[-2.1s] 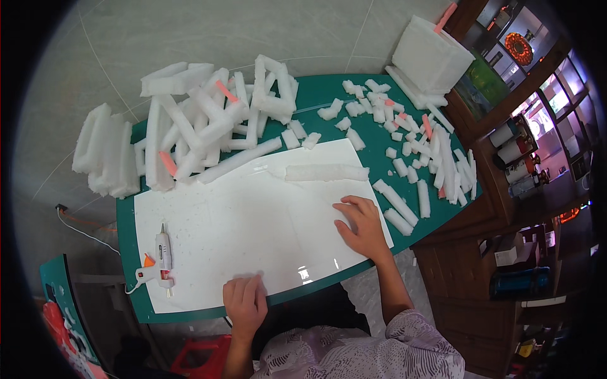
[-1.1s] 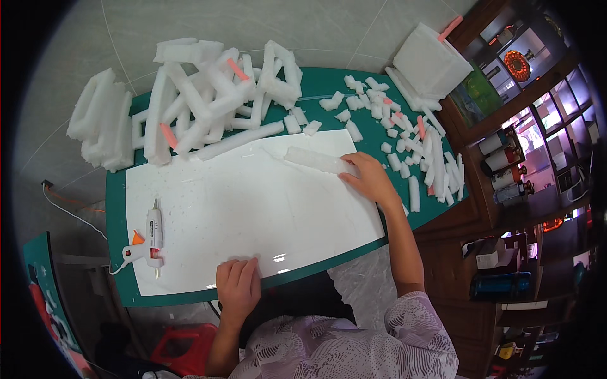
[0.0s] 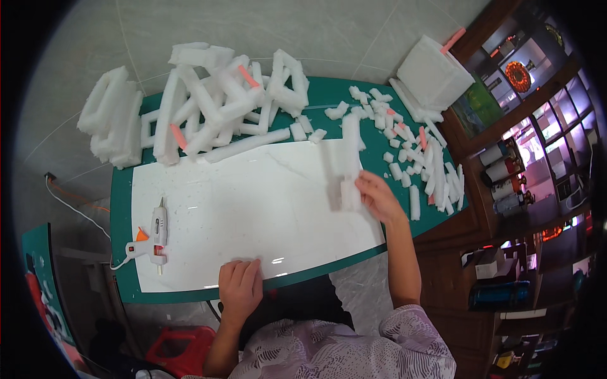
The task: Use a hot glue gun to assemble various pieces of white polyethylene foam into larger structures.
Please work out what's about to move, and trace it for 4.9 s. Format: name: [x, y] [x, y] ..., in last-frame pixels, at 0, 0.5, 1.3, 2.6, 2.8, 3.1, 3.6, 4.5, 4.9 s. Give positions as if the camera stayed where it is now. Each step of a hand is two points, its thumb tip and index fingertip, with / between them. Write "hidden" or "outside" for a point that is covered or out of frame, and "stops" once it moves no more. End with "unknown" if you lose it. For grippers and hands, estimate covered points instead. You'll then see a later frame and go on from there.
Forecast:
long white foam strip: [351, 161] [310, 85] [323, 217] [333, 209] stops
bundle of white foam strips: hidden hidden [446, 174] [443, 175] [453, 174] [456, 178] [452, 172] [437, 166] [443, 169]
right hand: [354, 177]/[344, 172] [315, 98]/[318, 101] [352, 226]/[356, 207] [438, 197]/[446, 189] [447, 202]/[454, 193] [453, 202]/[456, 196] [454, 201]/[452, 194] [423, 185]/[437, 179] [430, 179]/[441, 172]

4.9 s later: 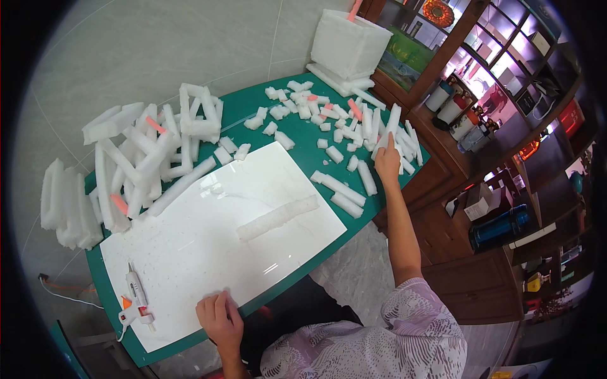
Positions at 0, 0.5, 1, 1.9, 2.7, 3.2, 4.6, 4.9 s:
bundle of white foam strips: [389, 131] [388, 131] [356, 153] [242, 290] [251, 263] [234, 257] [256, 289] [234, 290]
left hand: [225, 299]/[224, 292] [227, 300]/[225, 291] [225, 300]/[224, 292] [224, 292]/[203, 273] [251, 265]/[240, 253] [217, 256]/[214, 246] [249, 306]/[232, 283] [233, 311]/[207, 291]
right hand: [379, 146]/[389, 135] [381, 151]/[392, 134] [364, 194]/[370, 166] [304, 300]/[271, 288] [315, 274]/[292, 258] [302, 251]/[275, 237] [273, 294]/[247, 258] [335, 169]/[333, 155]

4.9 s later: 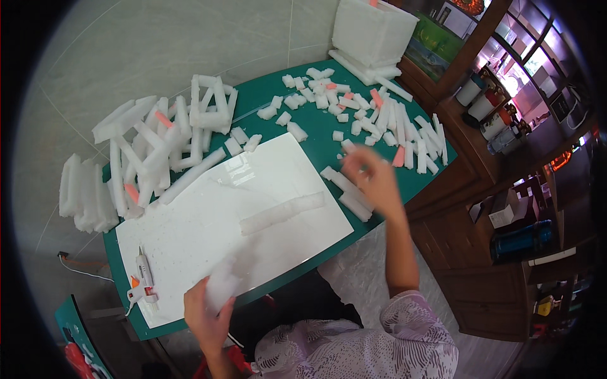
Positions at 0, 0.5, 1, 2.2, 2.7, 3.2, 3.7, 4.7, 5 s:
bundle of white foam strips: [226, 282] [189, 302] [201, 295] [206, 276] [205, 279] [208, 278] [211, 277] [211, 277] [208, 284]
left hand: [230, 300]/[206, 278] [196, 307]/[178, 284] [188, 299]/[190, 275] [169, 263]/[191, 243] [168, 272]/[189, 249] [172, 275]/[197, 254] [173, 274]/[199, 252] [176, 273]/[196, 250] [174, 279]/[197, 257]
right hand: [348, 167]/[347, 151] [386, 117]/[399, 108] [399, 129]/[400, 118] [244, 315]/[233, 301] [246, 318]/[237, 307] [250, 316]/[242, 305] [252, 315]/[243, 303] [255, 313]/[246, 301] [252, 318]/[243, 304]

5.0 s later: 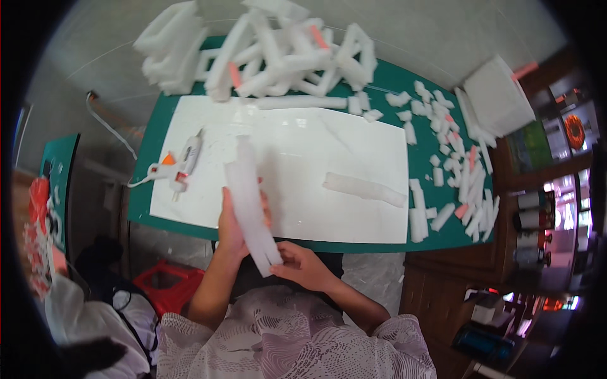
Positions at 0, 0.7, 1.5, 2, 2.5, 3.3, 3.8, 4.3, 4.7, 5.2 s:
long white foam strip: [365, 189] [358, 188] [467, 191] [458, 180] stops
bundle of white foam strips: [251, 208] [239, 215] [209, 208] [234, 219] [242, 223] [281, 219] [281, 226] [303, 215] [305, 213] [305, 207]
thin white foam strip: hidden [483, 186] [483, 186] [483, 186] [483, 182] [468, 165] [422, 176] stops
left hand: [221, 183]/[258, 177] [212, 186]/[247, 178] [184, 182]/[215, 169] [207, 191]/[241, 185] [215, 194]/[250, 188] [266, 210]/[287, 195] [253, 194]/[296, 202] [290, 226]/[301, 195] [288, 228]/[271, 174] [285, 218]/[283, 192]
right hand: [273, 265]/[268, 247] [376, 199]/[383, 180] [470, 209]/[475, 200] [462, 189]/[466, 185] [472, 192]/[478, 193] [456, 192]/[464, 183] [435, 199]/[445, 189] [321, 246]/[328, 206] [338, 233]/[336, 202] [335, 222]/[330, 190]

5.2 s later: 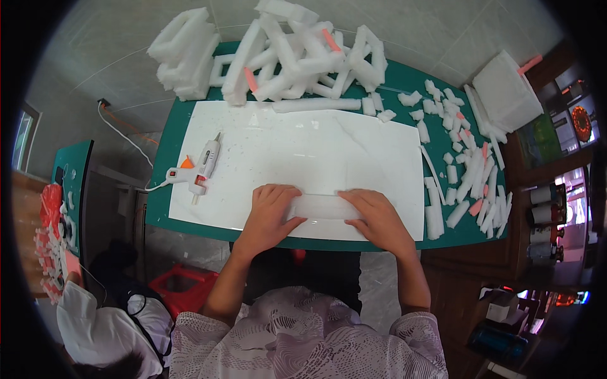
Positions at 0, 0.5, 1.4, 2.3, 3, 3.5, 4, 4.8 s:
bundle of white foam strips: [320, 208] [339, 207] [323, 216] [322, 195] [321, 209] [317, 202] [306, 190] [306, 175]
white hot glue gun: [202, 168] [202, 168] [202, 168] [202, 168] [202, 168] [202, 168] [202, 168] [210, 180]
left hand: [300, 219]/[298, 193] [294, 218]/[293, 193] [307, 224]/[311, 198] [316, 213]/[304, 182] [315, 216]/[319, 194] [312, 212]/[298, 176] [260, 202]/[254, 173] [190, 200]/[195, 174]
right hand: [350, 220]/[344, 189] [372, 221]/[388, 177] [342, 225]/[343, 196] [321, 220]/[342, 197] [332, 236]/[327, 203] [334, 222]/[346, 196] [327, 208]/[332, 180] [309, 189]/[311, 165]

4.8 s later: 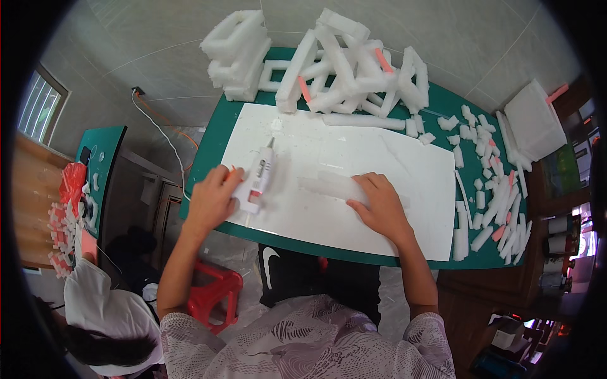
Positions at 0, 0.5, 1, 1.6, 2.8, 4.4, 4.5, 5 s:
white hot glue gun: [254, 182] [297, 216] stops
left hand: [230, 199]/[239, 174] [263, 226]/[281, 206] [266, 226]/[284, 210] stops

